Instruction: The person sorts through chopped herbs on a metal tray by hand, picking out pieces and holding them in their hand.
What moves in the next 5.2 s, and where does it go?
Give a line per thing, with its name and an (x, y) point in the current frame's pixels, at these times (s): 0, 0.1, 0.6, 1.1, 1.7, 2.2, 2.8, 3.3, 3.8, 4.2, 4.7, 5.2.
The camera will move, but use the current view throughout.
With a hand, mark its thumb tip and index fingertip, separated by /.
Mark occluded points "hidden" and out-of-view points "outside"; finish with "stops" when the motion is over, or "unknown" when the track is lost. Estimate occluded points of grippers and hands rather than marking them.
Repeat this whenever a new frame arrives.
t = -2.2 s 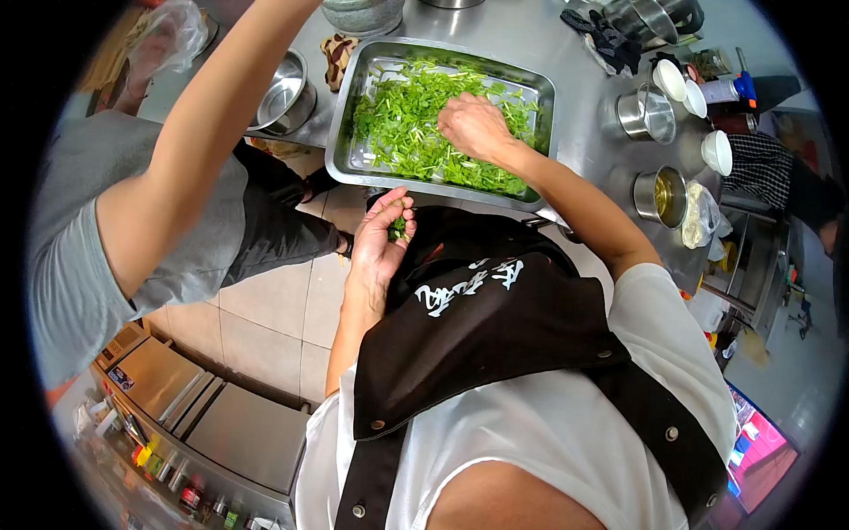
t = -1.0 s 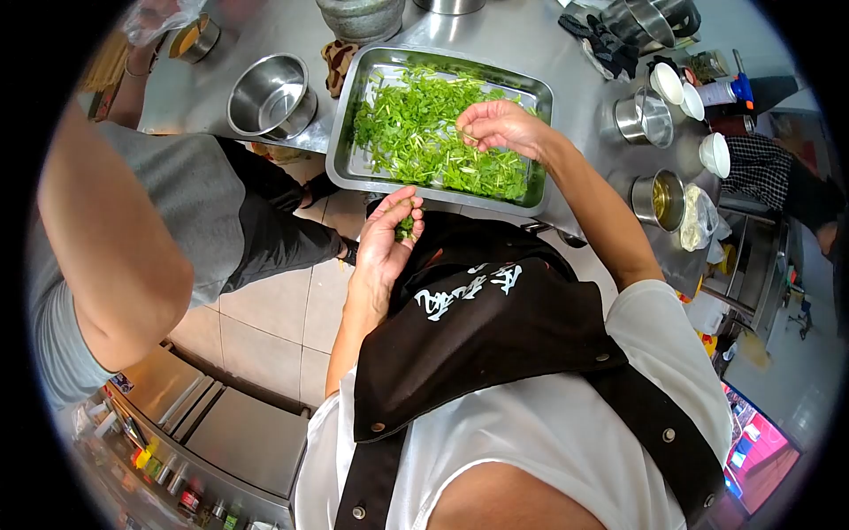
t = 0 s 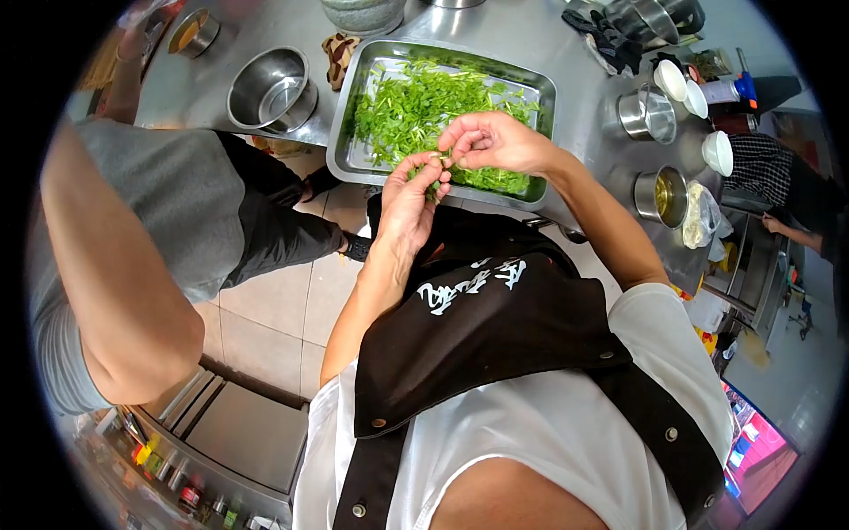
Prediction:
small bunch of herb pieces: (432, 189) (432, 190) (419, 214) (408, 222) (402, 225) (401, 223) hidden hidden (403, 224) (402, 223) (399, 226) (395, 227)
left hand: (437, 158)/(435, 157) (436, 157)/(435, 155) (423, 185)/(425, 183) (412, 197)/(414, 187) (405, 200)/(407, 187) (404, 198)/(405, 186) unknown
right hand: (461, 164)/(445, 151) (464, 170)/(448, 157) (506, 129)/(489, 117) (487, 134)/(463, 121) (491, 128)/(465, 113) (490, 124)/(467, 113) (480, 123)/(467, 113) (514, 127)/(499, 117) (487, 132)/(471, 125) (451, 124)/(425, 116) (445, 125)/(425, 114) (454, 127)/(441, 96)

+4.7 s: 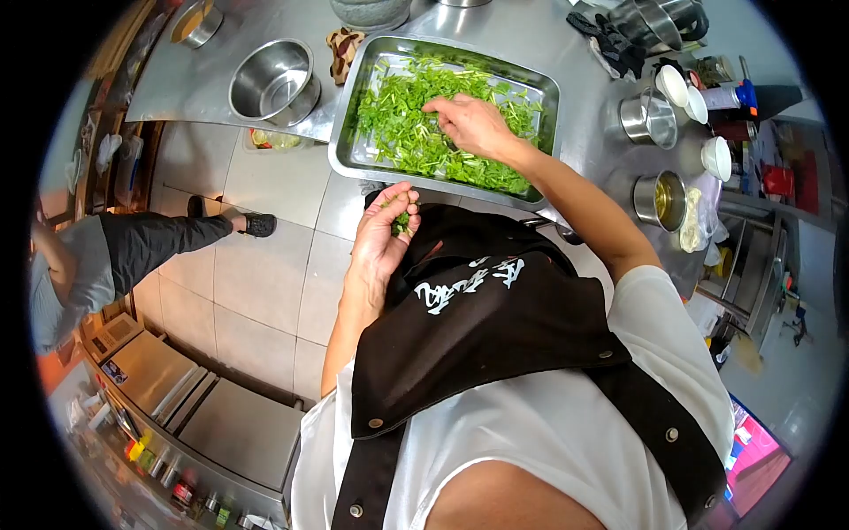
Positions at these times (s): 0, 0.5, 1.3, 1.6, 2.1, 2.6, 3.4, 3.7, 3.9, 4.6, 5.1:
small bunch of herb pieces: (401, 223) (397, 224) (423, 202) (407, 209) (394, 215) stops
left hand: (405, 197)/(406, 186) (400, 198)/(403, 187) (427, 168)/(428, 168) (410, 179)/(413, 175) (396, 189)/(399, 179) stops
right hand: (449, 123)/(430, 111) (458, 125)/(446, 94) (456, 161)/(439, 136) (479, 101)/(473, 78) (450, 86)/(445, 70) (462, 98)/(449, 82) (484, 85)/(474, 67) (491, 88)/(482, 79) (471, 95)/(459, 78) (485, 92)/(470, 77) (494, 89)/(477, 69)

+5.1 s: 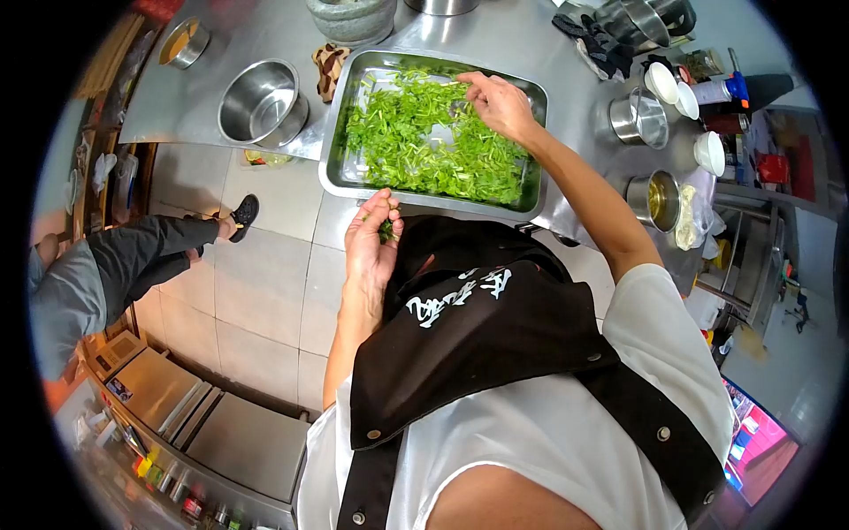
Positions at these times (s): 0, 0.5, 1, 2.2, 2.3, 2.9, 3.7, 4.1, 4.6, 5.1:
small bunch of herb pieces: (386, 231) (386, 230) (385, 232) (418, 213) (416, 212) (411, 216) (428, 197) (431, 203) (400, 213) (390, 213)
left hand: (385, 201)/(386, 192) (385, 200)/(386, 192) (386, 203)/(389, 193) (423, 181)/(426, 177) (418, 183)/(423, 178) (413, 186)/(419, 181) (432, 170)/(437, 159) (439, 171)/(437, 169) (403, 188)/(403, 180) (394, 187)/(393, 173)
right hand: (481, 100)/(463, 80) (466, 102)/(447, 85) (466, 98)/(471, 67) (449, 114)/(435, 108) (460, 96)/(449, 86) (461, 120)/(460, 119) (465, 134)/(452, 136) (464, 183)/(442, 179) (482, 90)/(475, 61) (442, 103)/(432, 81)

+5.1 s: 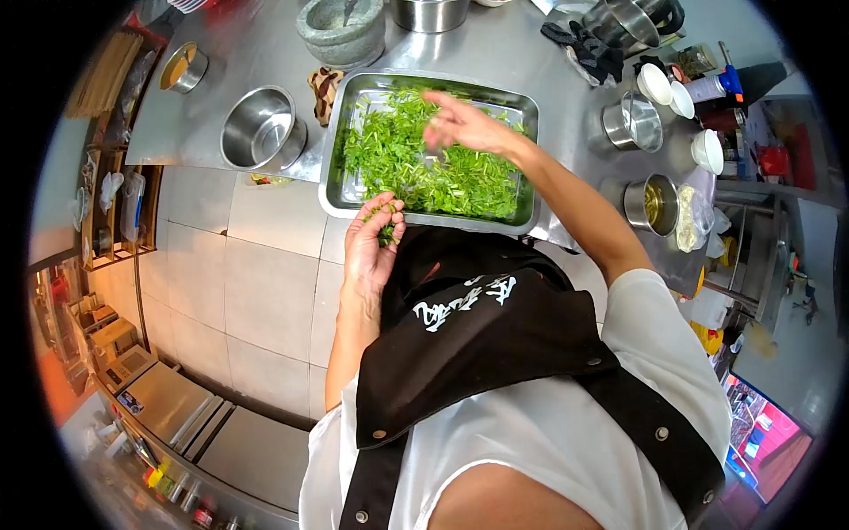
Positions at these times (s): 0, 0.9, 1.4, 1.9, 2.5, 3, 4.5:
right hand: (432, 123)/(422, 101) (438, 95)/(428, 88) (468, 82)/(448, 64) (460, 92)/(450, 84) (445, 121)/(445, 113) (403, 172)/(388, 147) (452, 117)/(439, 114)

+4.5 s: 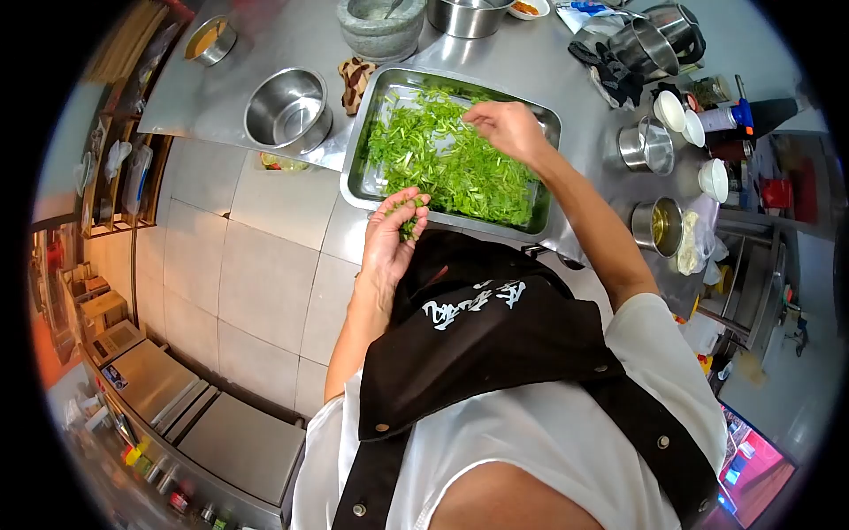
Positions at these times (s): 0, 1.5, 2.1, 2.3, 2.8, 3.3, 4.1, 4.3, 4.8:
small bunch of herb pieces: (407, 229) (420, 226) (416, 233) (408, 238) (386, 238) stops
left hand: (413, 203)/(413, 190) (428, 203)/(429, 190) (423, 210)/(422, 198) (414, 215)/(414, 199) (388, 216)/(387, 201) stops
right hand: (483, 122)/(470, 117) (445, 189)/(442, 190) (467, 143)/(455, 128) (429, 128)/(411, 98) (439, 180)/(412, 168) (478, 130)/(464, 118) (451, 142)/(430, 120) (428, 167)/(395, 148) (425, 157)/(396, 138)

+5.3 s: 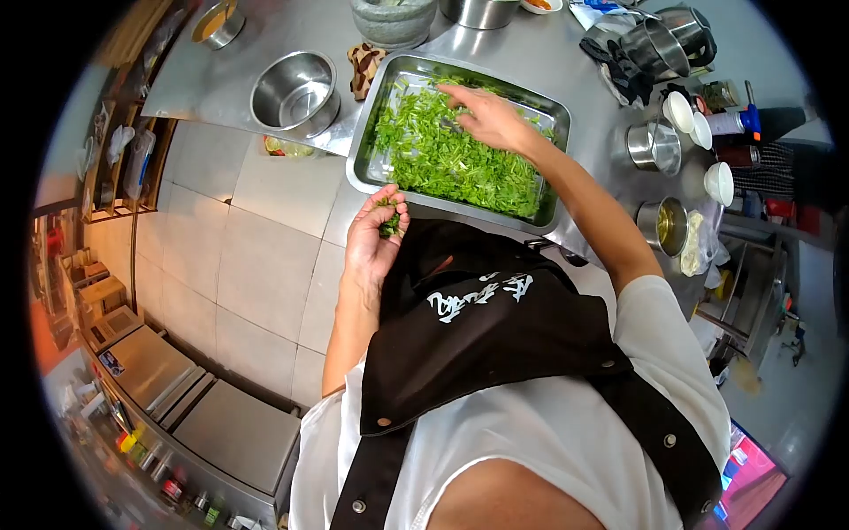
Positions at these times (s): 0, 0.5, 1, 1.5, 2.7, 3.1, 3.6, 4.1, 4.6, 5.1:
small bunch of herb pieces: (389, 224) (389, 224) (389, 225) (388, 224) (390, 224) (390, 224) (413, 208) (421, 221) (398, 231) (390, 228)
left hand: (392, 209)/(392, 188) (390, 208)/(391, 188) (390, 207)/(392, 187) (391, 208)/(392, 188) (392, 207)/(392, 187) (392, 208)/(392, 187) (419, 193)/(423, 169) (427, 194)/(429, 187) (402, 206)/(402, 194) (392, 207)/(391, 191)
right hand: (460, 111)/(440, 85) (438, 142)/(408, 124) (463, 99)/(447, 70) (481, 128)/(461, 108) (453, 147)/(452, 146) (452, 144)/(451, 144) (457, 144)/(449, 145) (484, 153)/(468, 147) (497, 122)/(479, 102) (519, 127)/(504, 106)

